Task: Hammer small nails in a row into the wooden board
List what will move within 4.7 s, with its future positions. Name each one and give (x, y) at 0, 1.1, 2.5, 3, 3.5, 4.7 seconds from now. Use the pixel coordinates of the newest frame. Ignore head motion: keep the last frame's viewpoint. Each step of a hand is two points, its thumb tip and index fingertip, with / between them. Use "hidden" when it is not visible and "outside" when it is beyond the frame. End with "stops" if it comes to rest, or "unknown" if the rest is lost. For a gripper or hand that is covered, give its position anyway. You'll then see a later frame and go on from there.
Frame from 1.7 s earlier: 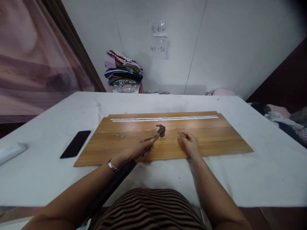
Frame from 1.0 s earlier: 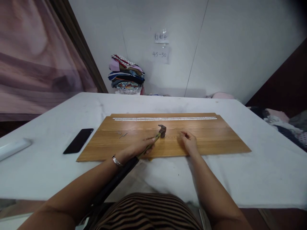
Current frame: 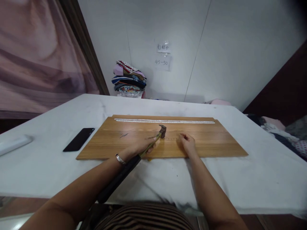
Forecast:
claw hammer with yellow and black handle: hidden (136, 159) (189, 153) (189, 159) (189, 161) (186, 162)
right hand: (181, 137)/(179, 134) (182, 137)/(179, 134) (186, 135)/(180, 139) (177, 142)/(173, 142) (174, 146)/(172, 145) (172, 148)/(169, 146)

